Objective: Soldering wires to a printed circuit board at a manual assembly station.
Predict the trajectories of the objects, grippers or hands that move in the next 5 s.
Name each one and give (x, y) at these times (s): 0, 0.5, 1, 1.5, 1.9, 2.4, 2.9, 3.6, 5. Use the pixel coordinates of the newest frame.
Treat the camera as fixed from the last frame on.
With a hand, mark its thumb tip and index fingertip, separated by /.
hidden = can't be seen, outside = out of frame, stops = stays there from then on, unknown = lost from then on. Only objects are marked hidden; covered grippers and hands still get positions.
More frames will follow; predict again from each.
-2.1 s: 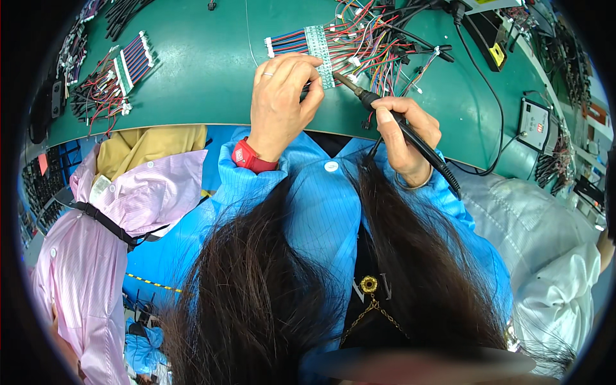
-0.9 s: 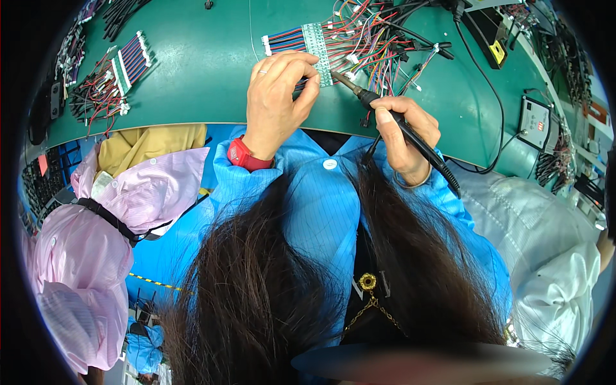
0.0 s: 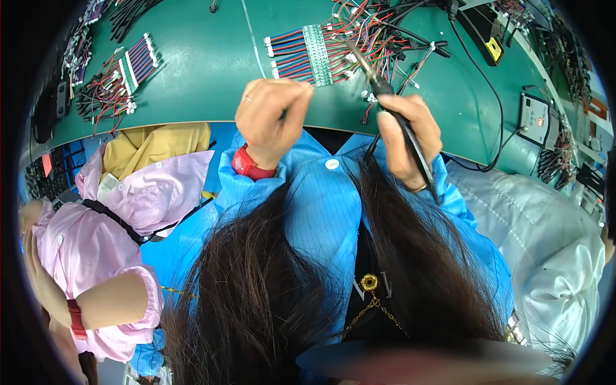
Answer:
black soldering iron: (394, 108) (382, 110) (395, 122) (395, 114) (388, 117) (387, 116) (394, 117) (386, 117) (392, 120)
thin silver solder wire: (258, 58) (273, 89) (255, 49) (249, 41) (244, 47) (243, 48) (248, 47) (248, 47) (259, 45)
left hand: (308, 88)/(303, 88) (337, 122)/(334, 117) (310, 80)/(307, 81) (309, 77)/(309, 78) (307, 80)/(307, 81) (309, 79)/(308, 79) (309, 81)/(307, 81) (308, 81)/(306, 81) (318, 81)/(314, 79)
right hand: (375, 115)/(379, 98) (359, 117)/(364, 113) (379, 116)/(380, 109) (374, 109)/(376, 101) (372, 109)/(374, 102) (371, 110)/(372, 102) (378, 111)/(379, 104) (371, 111)/(372, 104) (376, 115)/(377, 108)

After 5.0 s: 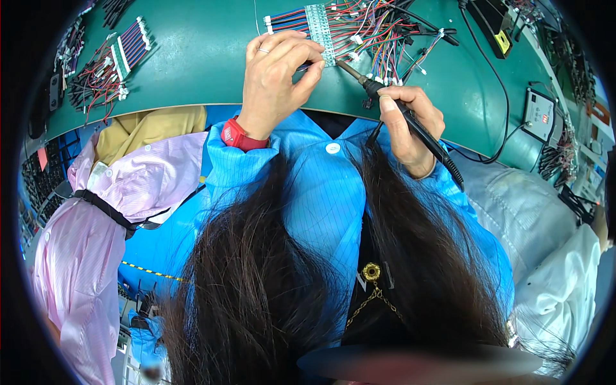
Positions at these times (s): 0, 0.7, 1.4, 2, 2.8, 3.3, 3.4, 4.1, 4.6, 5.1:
left hand: (319, 63)/(315, 60) (319, 58)/(316, 59) (320, 60)/(315, 60) (317, 60)/(313, 60) (289, 48)/(288, 43) (312, 64)/(312, 61) (312, 63)/(313, 60) (313, 63)/(312, 60) (312, 67)/(312, 64) (320, 63)/(318, 60)

